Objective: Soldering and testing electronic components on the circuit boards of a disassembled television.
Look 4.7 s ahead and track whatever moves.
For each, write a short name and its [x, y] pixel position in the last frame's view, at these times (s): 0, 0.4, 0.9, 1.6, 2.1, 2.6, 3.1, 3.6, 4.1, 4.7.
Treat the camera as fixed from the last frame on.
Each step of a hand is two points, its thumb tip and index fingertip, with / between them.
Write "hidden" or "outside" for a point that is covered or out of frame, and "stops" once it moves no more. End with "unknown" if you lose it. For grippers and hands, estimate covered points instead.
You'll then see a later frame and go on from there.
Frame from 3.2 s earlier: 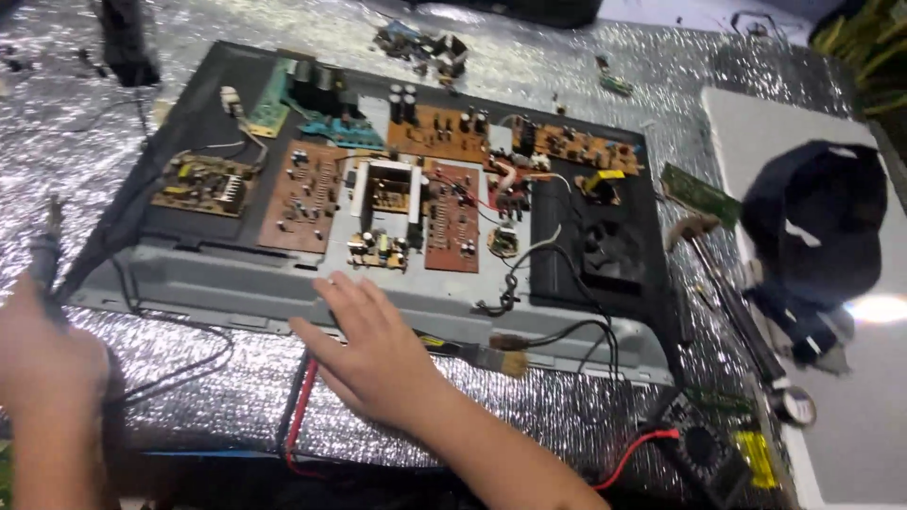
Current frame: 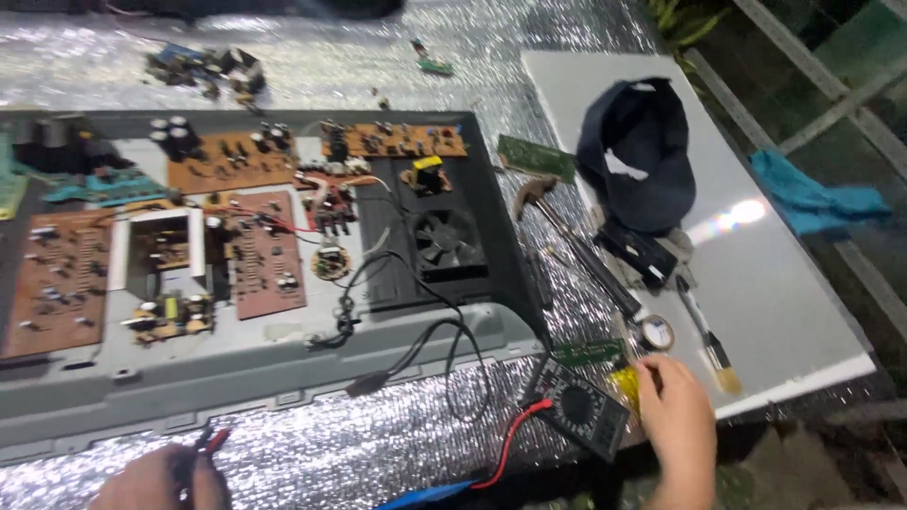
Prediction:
red and black test probe pair: [203, 450] [200, 450] [206, 449] [216, 442] [213, 438] [209, 442] [198, 472] stops
black multimeter: [577, 408] [577, 408] [575, 408] [597, 383] stops
long translucent glue stick: hidden hidden [570, 375] [603, 431] [462, 390] [466, 381] [424, 413] [263, 399] [263, 423] [259, 428]
left hand: [198, 472]/[194, 471] [202, 472]/[191, 460] [205, 471]/[195, 457] [218, 460]/[217, 449] [204, 471]/[201, 448] [186, 476]/[193, 454] [389, 497]/[386, 418] [304, 422]/[300, 388] [309, 444]/[295, 412] [320, 458]/[307, 426]
right hand: [642, 371]/[640, 371] [640, 369]/[644, 368] [539, 433]/[583, 375] [600, 438]/[604, 391] [475, 386]/[461, 361] [484, 365]/[468, 337] [428, 412]/[440, 358] [426, 485]/[427, 420] [389, 492]/[394, 455] [400, 509]/[395, 491]

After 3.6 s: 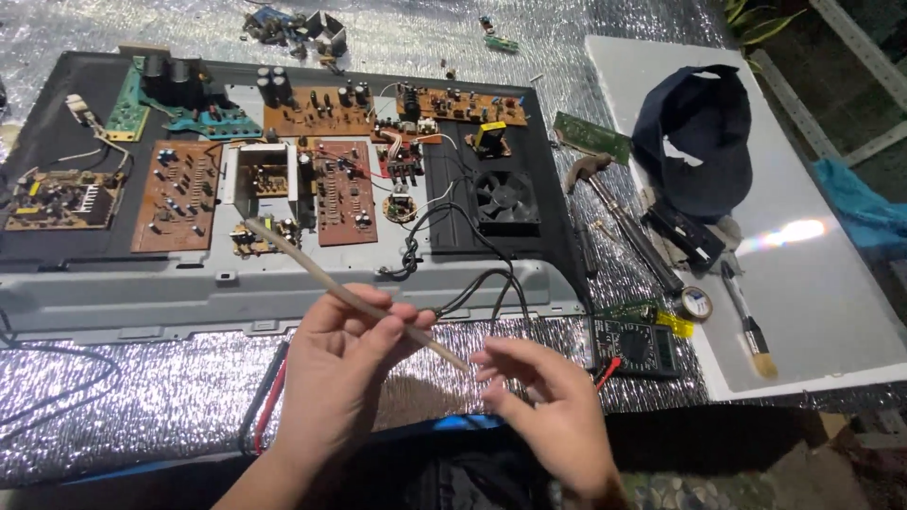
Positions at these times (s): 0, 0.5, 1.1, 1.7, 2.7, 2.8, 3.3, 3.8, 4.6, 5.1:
long translucent glue stick: [357, 302] [355, 322] [348, 330] [195, 391] [215, 371] [222, 372] [256, 360] [263, 342] [263, 349] [275, 344]
yellow lighter: [673, 324] [673, 324] [673, 324] [665, 310] [447, 357] [399, 350] [380, 345] [377, 336] [382, 343] [447, 362]
left hand: [391, 324]/[386, 298] [394, 343]/[382, 316] [390, 370]/[380, 341] [235, 402]/[209, 376] [225, 382]/[242, 363] [219, 384]/[233, 363] [248, 365]/[241, 346] [246, 345]/[246, 330] [247, 355]/[241, 342] [253, 357]/[249, 337]
right hand: [484, 397]/[486, 344] [457, 393]/[463, 362] [464, 409]/[463, 392] [690, 338]/[681, 306] [454, 389]/[438, 375] [406, 370]/[375, 367] [419, 323]/[396, 373] [409, 337]/[388, 372] [398, 357]/[385, 382] [421, 379]/[401, 390]

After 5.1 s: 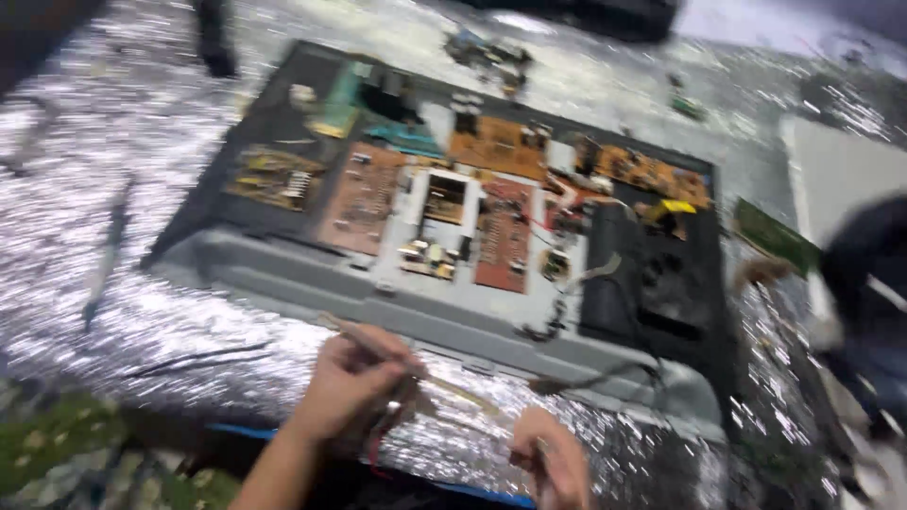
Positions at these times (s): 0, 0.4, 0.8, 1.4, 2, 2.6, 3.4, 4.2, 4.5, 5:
long translucent glue stick: [418, 373] [547, 498] [430, 413] [529, 422] [517, 415] stops
yellow lighter: [580, 452] [606, 463] [555, 467] [609, 473] [580, 473] [578, 479] [583, 477] [604, 504] [607, 478] [607, 478]
thin dark wire: hidden [61, 148] [61, 148] [61, 148] [102, 171] [122, 108] [42, 87] hidden hidden outside
left hand: [396, 378]/[397, 356] [500, 494]/[532, 461] [511, 474]/[520, 461] [458, 424]/[477, 385] [122, 177]/[109, 179] [144, 121]/[160, 134] outside unknown
right hand: [544, 457]/[515, 454] [583, 453]/[603, 431] [556, 481]/[549, 430] [609, 477]/[598, 446] [565, 478]/[574, 440] [553, 475]/[573, 441] [565, 489]/[573, 439] [583, 504]/[598, 451] outside/[543, 457] [497, 500]/[470, 502]

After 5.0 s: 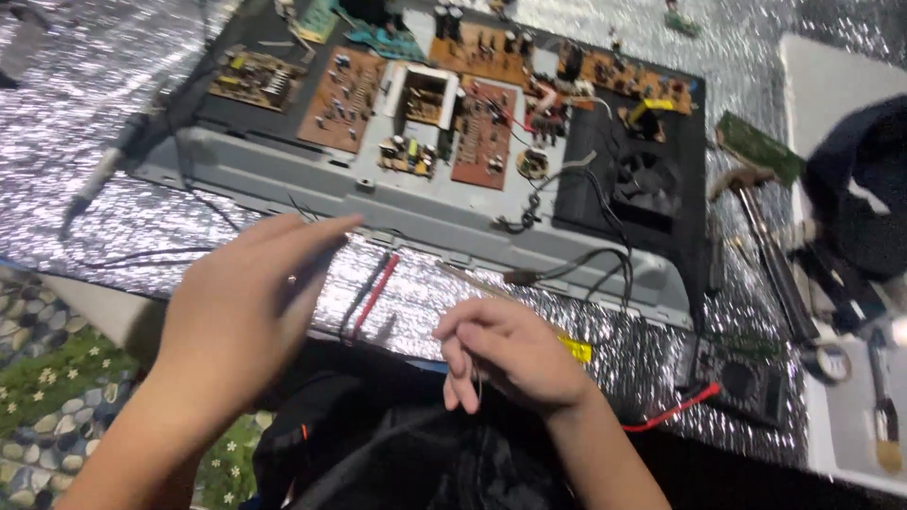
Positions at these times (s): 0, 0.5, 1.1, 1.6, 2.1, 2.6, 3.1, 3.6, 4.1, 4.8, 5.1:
paintbrush with black handle: [882, 402] [882, 402] [882, 402] [882, 402] [882, 402] [882, 402] [882, 402] [905, 381] [896, 384] [885, 388] [878, 395]
thin dark wire: [371, 231] [409, 226] [400, 225] [405, 229] [364, 306] [411, 326] [403, 311] [362, 306] [318, 290] [360, 277] [389, 279]
roll of black tape: [828, 363] [828, 363] [828, 363] [828, 363] [828, 363] [828, 363] [828, 363] [865, 360] [843, 361] stops
left hand: [320, 277]/[349, 222] [290, 229]/[304, 195] [271, 256]/[297, 196] [276, 266]/[299, 210] [348, 353]/[359, 336] [285, 347]/[304, 368] [349, 322]/[357, 341] [333, 295]/[347, 317] [321, 303]/[319, 335] [344, 289]/[358, 320] [358, 299]/[368, 327]
right hand: [466, 332]/[442, 333] [536, 274]/[521, 258] [547, 276]/[527, 244] [551, 282]/[531, 250] [440, 341]/[399, 344] [528, 368]/[521, 354] [876, 378]/[894, 363] [897, 401]/outside unknown

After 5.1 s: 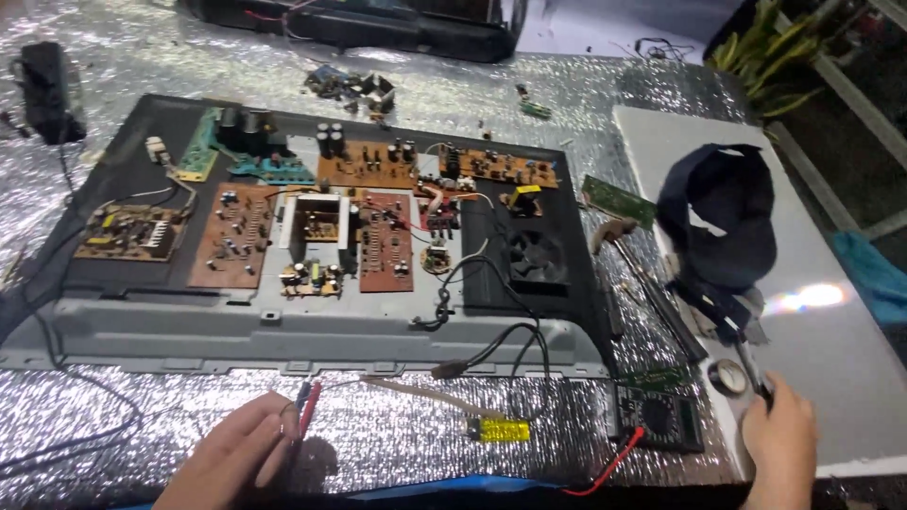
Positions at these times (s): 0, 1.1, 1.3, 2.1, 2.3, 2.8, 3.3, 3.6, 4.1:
thin dark wire: [309, 391] [442, 431] [448, 430] [439, 433] [437, 435] [434, 433] [435, 432] [437, 432] [431, 449]
left hand: [282, 416]/[298, 443] [423, 473]/[441, 404] [434, 440]/[437, 430] [442, 436]/[453, 458] [443, 438]/[450, 456] [436, 439]/[456, 448] [436, 445]/[470, 441] [433, 442]/[455, 461] [414, 450]/[425, 458]
right hand: [762, 404]/[775, 381] [457, 449]/[443, 426] [459, 445]/[441, 439] [443, 450]/[441, 437] [440, 451]/[438, 438] [440, 447]/[436, 432] [447, 438]/[435, 437] [448, 430]/[435, 428] [443, 452]/[437, 450]

